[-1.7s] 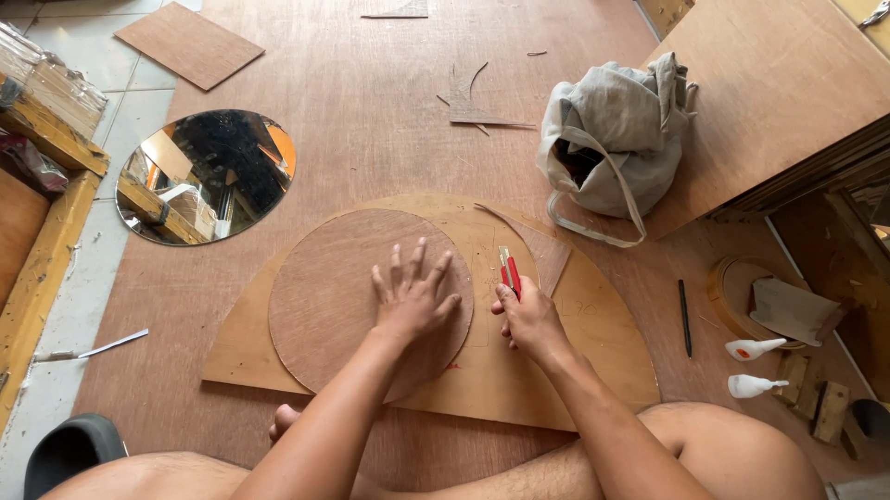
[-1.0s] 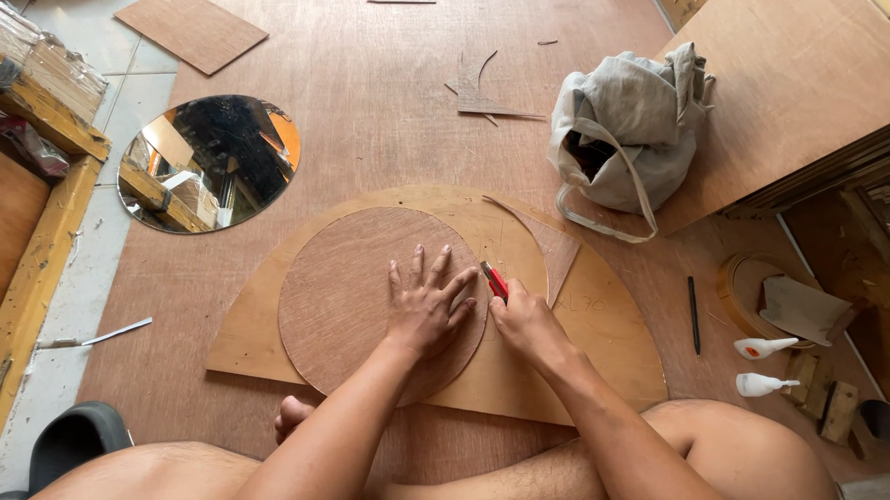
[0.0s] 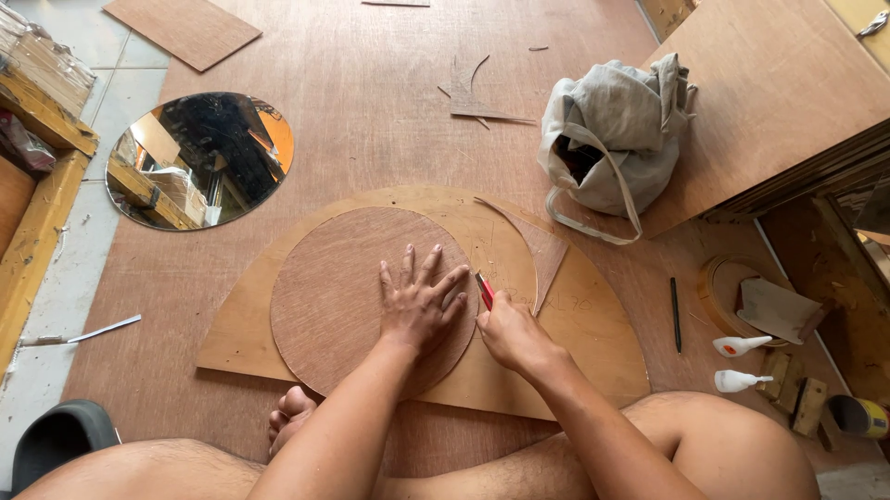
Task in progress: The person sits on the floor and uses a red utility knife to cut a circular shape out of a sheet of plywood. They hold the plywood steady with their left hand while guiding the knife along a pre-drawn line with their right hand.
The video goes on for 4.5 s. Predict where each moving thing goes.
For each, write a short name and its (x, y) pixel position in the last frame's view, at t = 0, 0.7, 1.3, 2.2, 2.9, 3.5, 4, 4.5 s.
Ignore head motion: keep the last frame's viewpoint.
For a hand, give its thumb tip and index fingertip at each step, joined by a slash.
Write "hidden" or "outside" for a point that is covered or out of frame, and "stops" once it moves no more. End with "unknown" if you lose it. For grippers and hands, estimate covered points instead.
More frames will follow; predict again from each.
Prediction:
round plywood disc: (374, 304) (371, 307) (369, 307) (367, 308) (366, 309) (369, 321) stops
red utility knife: (485, 292) (495, 268) (485, 274) (476, 280) (477, 295) (505, 266) (504, 261) (479, 282)
left hand: (464, 297)/(464, 271) (438, 320)/(446, 281) (450, 321)/(452, 275) (451, 321)/(451, 274) (451, 322)/(451, 274) (444, 307)/(446, 269) (449, 288)/(443, 236) (452, 313)/(450, 266)
right hand: (487, 315)/(497, 315) (489, 281)/(490, 282) (486, 291)/(489, 294) (480, 299)/(487, 304) (478, 315)/(489, 321) (493, 271)/(490, 275) (492, 270)/(493, 272) (478, 298)/(484, 303)

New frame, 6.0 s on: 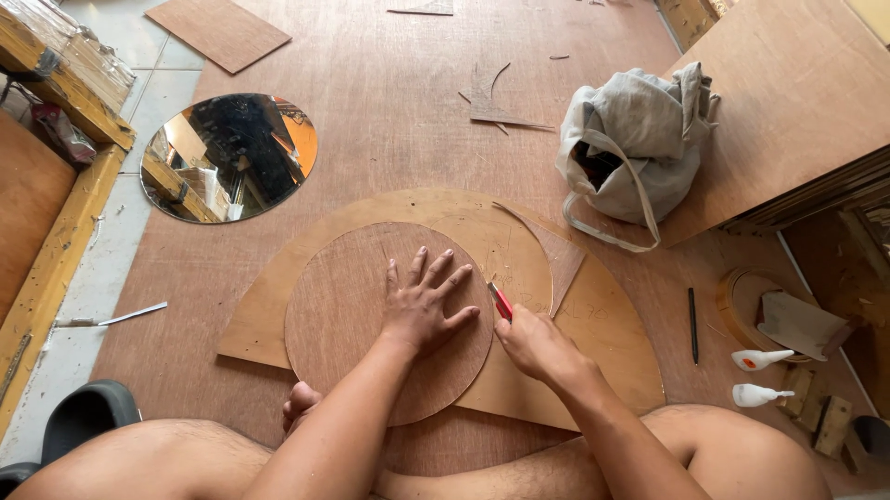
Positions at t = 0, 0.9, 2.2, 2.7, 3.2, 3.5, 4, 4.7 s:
red utility knife: (501, 304) (493, 289) (493, 293) (528, 298) (499, 291) (521, 323) (500, 294) (506, 290)
left hand: (474, 311)/(468, 270) (469, 326)/(466, 272) (465, 315)/(464, 272) (462, 292)/(448, 254) (473, 319)/(472, 274) (466, 291)/(454, 253) (471, 316)/(463, 267) (465, 298)/(450, 254)
right hand: (504, 324)/(512, 335) (493, 306)/(502, 315) (491, 309)/(503, 320) (526, 316)/(530, 337) (499, 310)/(508, 326) (524, 341)/(529, 359) (503, 305)/(508, 320) (508, 312)/(516, 327)

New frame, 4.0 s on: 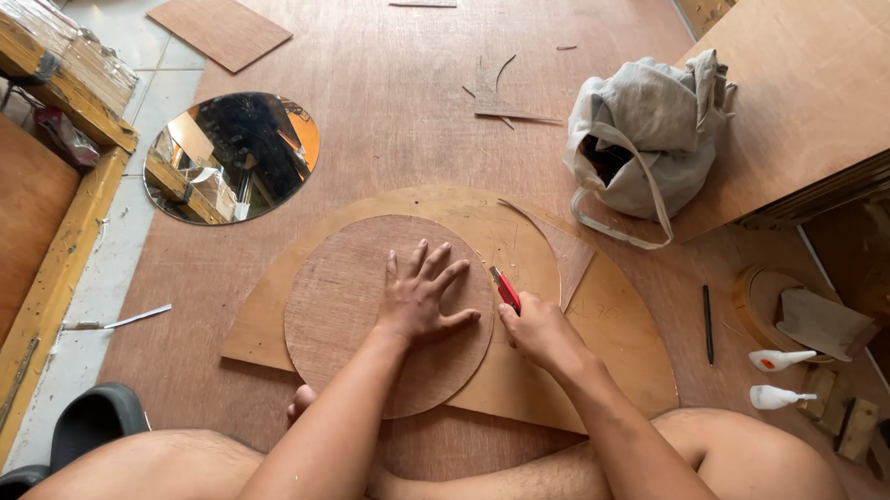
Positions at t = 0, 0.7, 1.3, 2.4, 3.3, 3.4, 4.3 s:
left hand: (476, 314)/(468, 264) (470, 295)/(454, 251) (465, 284)/(440, 244) (471, 303)/(457, 254) (468, 298)/(438, 247) stops
right hand: (509, 303)/(515, 319) (514, 311)/(523, 326) (496, 311)/(507, 322) (499, 311)/(510, 320) (494, 299)/(505, 306) (490, 298)/(503, 305) (499, 315)/(508, 321)

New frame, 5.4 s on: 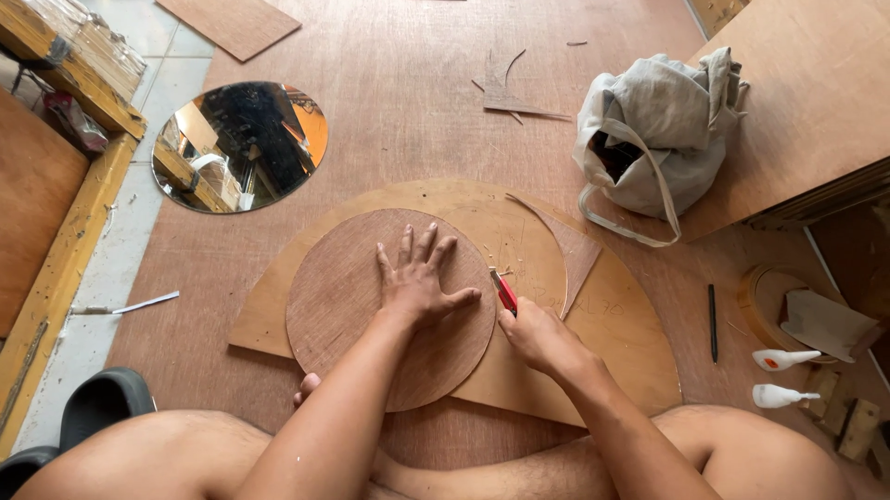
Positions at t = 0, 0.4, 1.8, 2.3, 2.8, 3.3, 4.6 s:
red utility knife: (505, 293) (533, 301) (516, 295) (499, 282) (501, 284) (521, 307) (506, 314)
left hand: (477, 292)/(452, 239) (458, 255)/(413, 223) (481, 297)/(457, 242) (480, 297)/(457, 241) (481, 294)/(457, 241) (478, 288)/(449, 238) (474, 296)/(448, 240)
right hand: (500, 312)/(511, 323) (532, 320)/(532, 334) (512, 315)/(525, 324) (497, 298)/(505, 305) (501, 303)/(510, 311) (528, 330)/(535, 352) (509, 336)/(518, 350)

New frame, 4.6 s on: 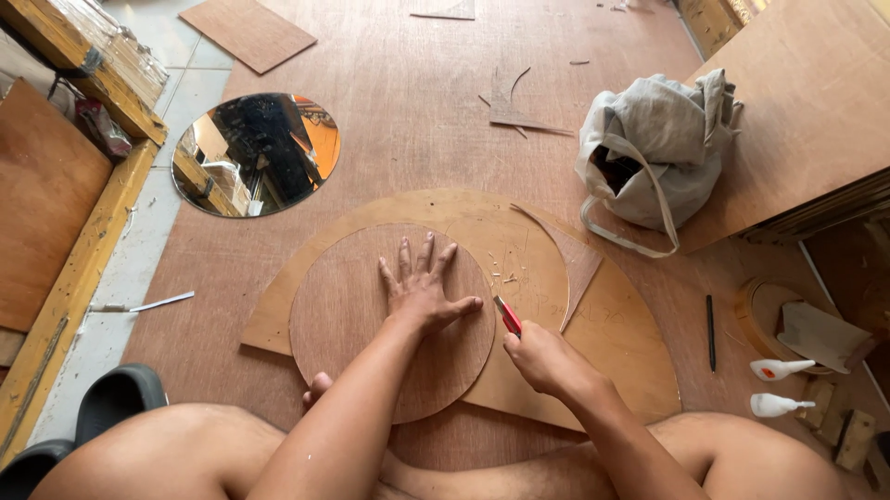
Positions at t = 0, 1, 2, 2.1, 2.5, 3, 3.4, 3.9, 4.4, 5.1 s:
red utility knife: (509, 318) (501, 293) (524, 286) (513, 281) (502, 284) (501, 290) (505, 294) (511, 309) (527, 284) (542, 282)
left hand: (478, 301)/(453, 248) (476, 294)/(446, 243) (453, 256)/(420, 226) (466, 285)/(431, 233) (477, 302)/(437, 244) (475, 299)/(436, 243) (479, 298)/(436, 242) (479, 299)/(436, 242) (481, 299)/(483, 266) (495, 349)/(479, 266)
right hand: (511, 339)/(520, 353) (501, 312)/(514, 319) (521, 306)/(529, 324) (512, 301)/(518, 317) (497, 300)/(508, 309) (501, 304)/(513, 316) (505, 311)/(515, 321) (510, 328)/(521, 337) (524, 304)/(528, 322) (530, 276)/(523, 287)

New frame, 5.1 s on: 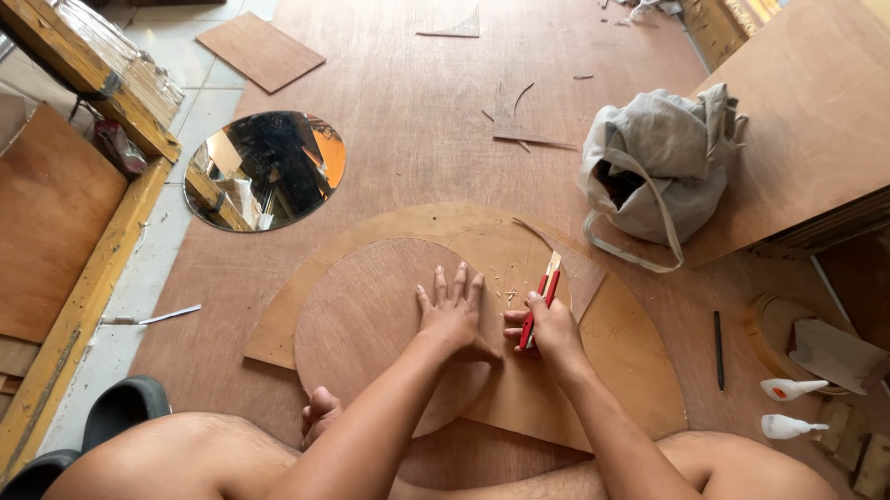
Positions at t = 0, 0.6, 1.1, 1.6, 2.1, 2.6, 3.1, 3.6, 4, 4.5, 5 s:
round plywood disc: (396, 336) (447, 212) (399, 287) (384, 300) (399, 317) (397, 321) (390, 322) (389, 326) (390, 322) (392, 321) (389, 328)
red utility knife: (544, 297) (542, 326) (537, 292) (518, 299) (507, 297) (513, 324) (495, 299) (508, 325) (508, 299) (507, 323) (503, 295)
left hand: (496, 365)/(480, 281) (314, 128)/(329, 79) (305, 259)/(308, 233) (442, 316)/(444, 274) (471, 344)/(474, 292) (475, 339)/(471, 291) (467, 326)/(457, 279) (469, 321)/(453, 277) (468, 341)/(469, 285) (474, 321)/(464, 270) (467, 339)/(463, 279)
right hand: (531, 292)/(525, 302) (556, 294)/(538, 299) (526, 289)/(522, 296) (506, 299)/(504, 308) (508, 311)/(514, 325) (520, 340)/(524, 359) (494, 315)/(505, 325) (513, 341)/(520, 362) (506, 315)/(508, 331) (512, 343)/(520, 364) (503, 309)/(507, 323)

